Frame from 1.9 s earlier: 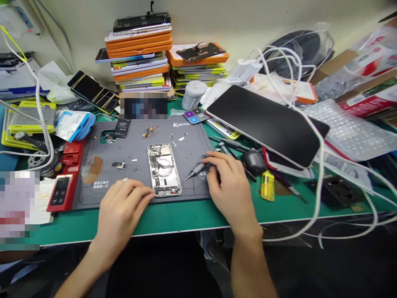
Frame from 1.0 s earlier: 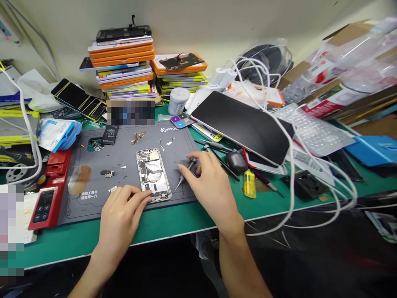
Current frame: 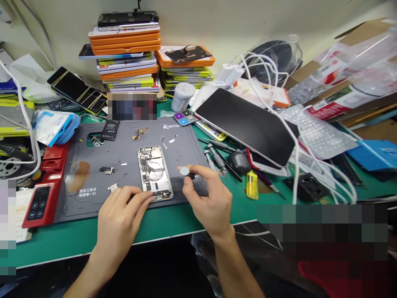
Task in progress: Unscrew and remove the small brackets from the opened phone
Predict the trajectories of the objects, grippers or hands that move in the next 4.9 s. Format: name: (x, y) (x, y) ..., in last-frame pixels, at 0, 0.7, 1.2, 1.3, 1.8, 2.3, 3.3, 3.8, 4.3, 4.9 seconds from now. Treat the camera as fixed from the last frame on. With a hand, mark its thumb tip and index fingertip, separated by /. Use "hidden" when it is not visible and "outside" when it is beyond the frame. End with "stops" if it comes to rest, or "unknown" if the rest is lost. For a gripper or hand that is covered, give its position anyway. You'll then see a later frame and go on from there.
gray precision screwdriver: (189, 174) (193, 163) (176, 184) (176, 184) (176, 184) (176, 184) (176, 184) (174, 180) (187, 175) (193, 175)
gray precision screwdriver: (218, 159) (218, 159) (216, 154) (225, 152) (202, 181) (202, 180) (189, 166) (176, 189) stops
right hand: (187, 177)/(184, 169) (190, 161)/(190, 157) (216, 151)/(216, 154) (219, 150)/(222, 151) (196, 181)/(217, 161) (198, 183)/(219, 163) (183, 163)/(187, 156) (168, 173)/(175, 174) (181, 176)/(180, 171) (182, 177)/(186, 167)

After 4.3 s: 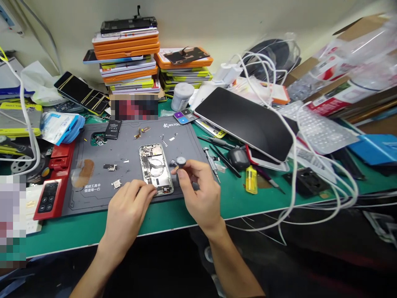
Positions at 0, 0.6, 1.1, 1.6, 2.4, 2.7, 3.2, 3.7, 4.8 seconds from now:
gray precision screwdriver: (185, 168) (190, 168) (196, 161) (197, 164) (179, 170) stops
gray precision screwdriver with dark cap: (212, 164) (212, 164) (212, 164) (212, 164) (215, 159) (214, 159) (214, 160) (215, 164) (210, 173)
left hand: (152, 191)/(153, 190) (151, 189)/(152, 190) (152, 189)/(152, 190) (151, 191)/(152, 190) (146, 188)/(147, 190) (141, 189)/(142, 196) (145, 192)/(140, 208) (147, 194)/(149, 194) (149, 193)/(148, 195)
right hand: (180, 171)/(180, 166) (182, 172)/(185, 162) (191, 159)/(196, 158) (193, 162)/(194, 160) (209, 154)/(206, 151) (210, 157)/(211, 157) (212, 154)/(212, 157) (208, 165)/(222, 150) (205, 172)/(230, 150)

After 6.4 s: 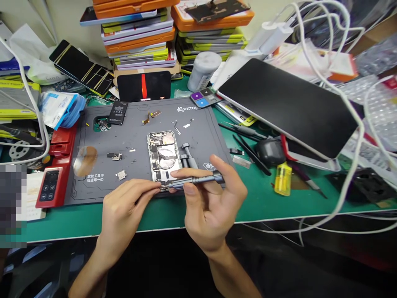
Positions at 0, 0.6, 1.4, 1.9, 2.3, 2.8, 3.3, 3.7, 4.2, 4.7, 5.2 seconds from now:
gray precision screwdriver with dark cap: (194, 180) (194, 182) (190, 183) (194, 179) (198, 175) (182, 173) (171, 175) (170, 175) (173, 177) (174, 176) (183, 173)
left hand: (154, 190)/(160, 187) (155, 190)/(160, 186) (158, 191)/(161, 188) (137, 181)/(146, 181) (146, 186)/(153, 187) (146, 187)/(152, 190) (143, 186)/(148, 193) (153, 184)/(155, 180) (156, 186)/(158, 183) stops
right hand: (182, 185)/(212, 158) (183, 187)/(214, 160) (175, 189)/(208, 163) (183, 183)/(211, 156) (181, 180)/(217, 166) (172, 178)/(188, 160) (167, 183)/(177, 159) (181, 176)/(175, 158) (181, 180)/(170, 165) (176, 180)/(174, 161) (178, 179)/(194, 154)

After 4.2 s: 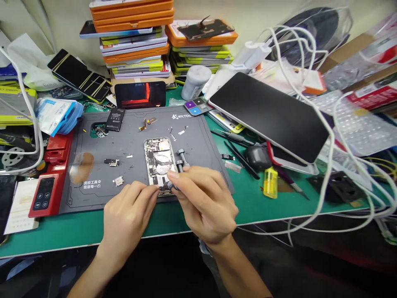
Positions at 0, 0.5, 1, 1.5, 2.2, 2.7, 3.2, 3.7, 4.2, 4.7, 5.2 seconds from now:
gray precision screwdriver with dark cap: (172, 184) (172, 182) (181, 179) (190, 188) (209, 186) (202, 181) (199, 183) (194, 183) (191, 185) (205, 179) (176, 169)
left hand: (154, 192)/(156, 189) (154, 191)/(156, 190) (153, 193)/(156, 192) (147, 200)/(140, 224) (151, 196)/(149, 204) (159, 201)/(168, 202) (157, 204)/(167, 199) (157, 203)/(166, 197) (164, 206)/(167, 199) (141, 195)/(140, 219) (145, 199)/(142, 226)
right hand: (179, 186)/(169, 172) (174, 186)/(173, 168) (176, 185)/(191, 162) (182, 191)/(207, 174) (197, 192)/(235, 165) (205, 186)/(227, 151) (196, 190)/(218, 155) (194, 190)/(214, 158) (189, 192)/(206, 163) (199, 186)/(239, 156) (168, 179)/(186, 159)

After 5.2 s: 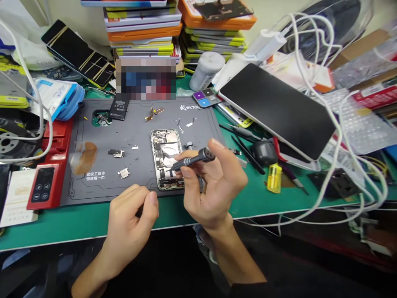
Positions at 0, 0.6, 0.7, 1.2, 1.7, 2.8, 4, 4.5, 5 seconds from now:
gray precision screwdriver with dark cap: (193, 160) (191, 161) (190, 162) (186, 163) (183, 167) (172, 173) stops
left hand: (153, 192)/(150, 219) (158, 193)/(155, 218) (158, 193)/(155, 218) (158, 193)/(156, 218) (162, 201)/(157, 228) (164, 199)/(160, 224) stops
right hand: (179, 171)/(213, 148) (176, 173)/(211, 146) (174, 173)/(205, 146) (173, 174)/(199, 149) (172, 178)/(191, 155) (181, 178)/(175, 161) (181, 173)/(171, 164) stops

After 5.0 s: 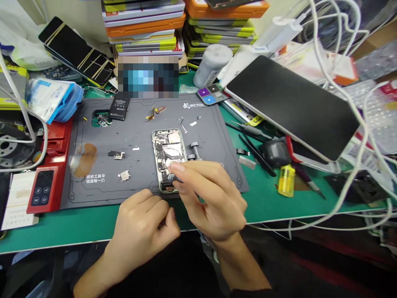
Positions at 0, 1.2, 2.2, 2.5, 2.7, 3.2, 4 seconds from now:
gray precision screwdriver with dark cap: (172, 177) (175, 177) (226, 180) (226, 182) (233, 182) (206, 175) (192, 176)
small silver metal bracket: (124, 175) (124, 175) (124, 175) (124, 175) (129, 181) (138, 184) (135, 185)
left hand: (166, 203)/(162, 230) (168, 202)/(164, 227) (146, 199)/(143, 201) (125, 183)/(119, 167) (124, 186)/(125, 175) (121, 189)/(134, 174) (127, 190)/(134, 179)
right hand: (183, 178)/(169, 168) (176, 180)/(172, 166) (208, 181)/(270, 172) (211, 182)/(281, 172) (215, 182)/(291, 171) (194, 183)/(220, 160) (190, 183)/(200, 163)

